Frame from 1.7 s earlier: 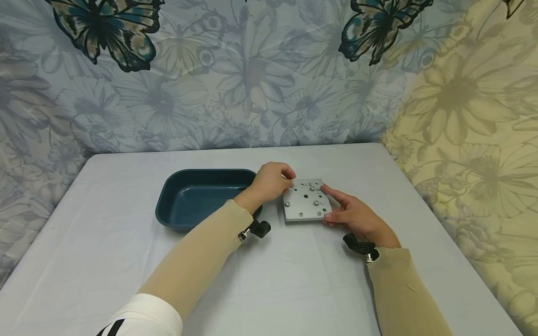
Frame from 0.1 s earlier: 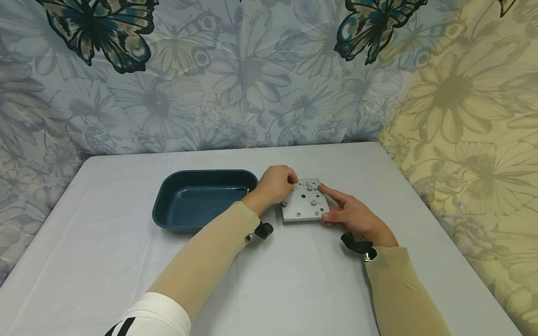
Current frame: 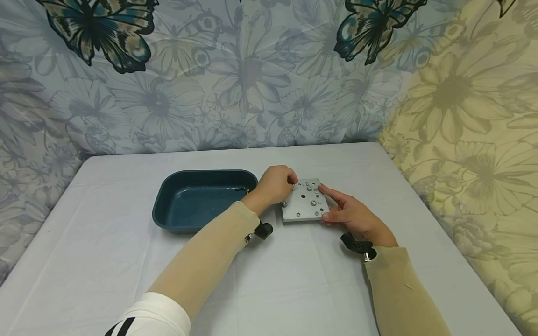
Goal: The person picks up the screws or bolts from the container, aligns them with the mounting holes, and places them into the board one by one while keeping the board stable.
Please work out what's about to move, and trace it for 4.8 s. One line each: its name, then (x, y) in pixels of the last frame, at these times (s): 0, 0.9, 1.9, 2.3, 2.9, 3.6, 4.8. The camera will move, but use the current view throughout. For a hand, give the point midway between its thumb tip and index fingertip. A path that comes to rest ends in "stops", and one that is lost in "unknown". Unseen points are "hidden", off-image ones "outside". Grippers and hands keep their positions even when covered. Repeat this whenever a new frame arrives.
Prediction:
left hand: (302, 184) (300, 185) (237, 163) (242, 184) (247, 193) (244, 199) (244, 193)

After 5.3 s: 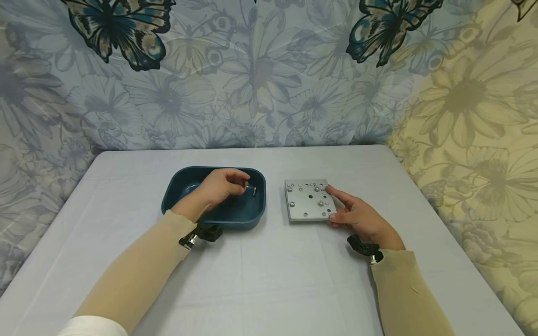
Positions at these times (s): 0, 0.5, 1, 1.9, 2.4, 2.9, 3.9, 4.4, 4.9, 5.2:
black screw: (245, 184) (251, 183) (272, 179) (304, 178) (307, 180) stops
left hand: (254, 186) (258, 180) (280, 174) (313, 172) (315, 176) (316, 178) (302, 150) (261, 162) (261, 191) (261, 195)

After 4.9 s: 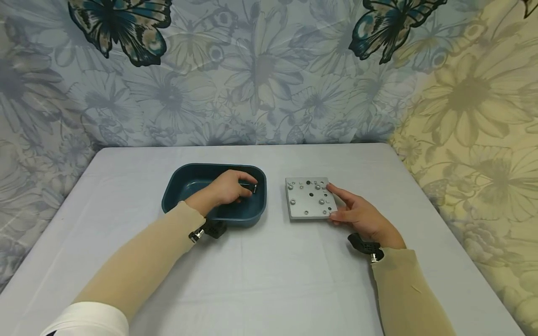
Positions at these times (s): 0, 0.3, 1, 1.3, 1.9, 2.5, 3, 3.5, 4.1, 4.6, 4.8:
silver bolt: (255, 189) (255, 189) (255, 194) (254, 192) (252, 188) (250, 186) (252, 180) (264, 176) (291, 177) (307, 186) (310, 187)
left hand: (262, 189) (261, 193) (263, 197) (263, 201) (263, 191) (259, 187) (263, 183) (274, 177) (301, 178) (318, 186) (320, 187)

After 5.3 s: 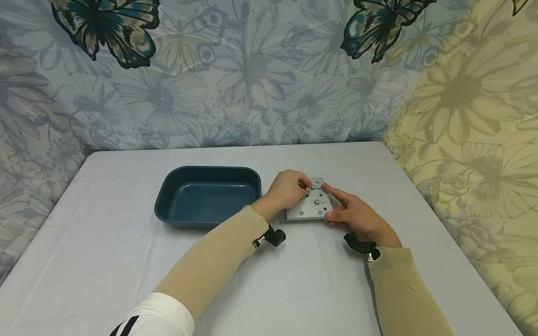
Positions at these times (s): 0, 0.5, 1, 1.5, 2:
left hand: (317, 189) (317, 191) (317, 190) (306, 170) (285, 168)

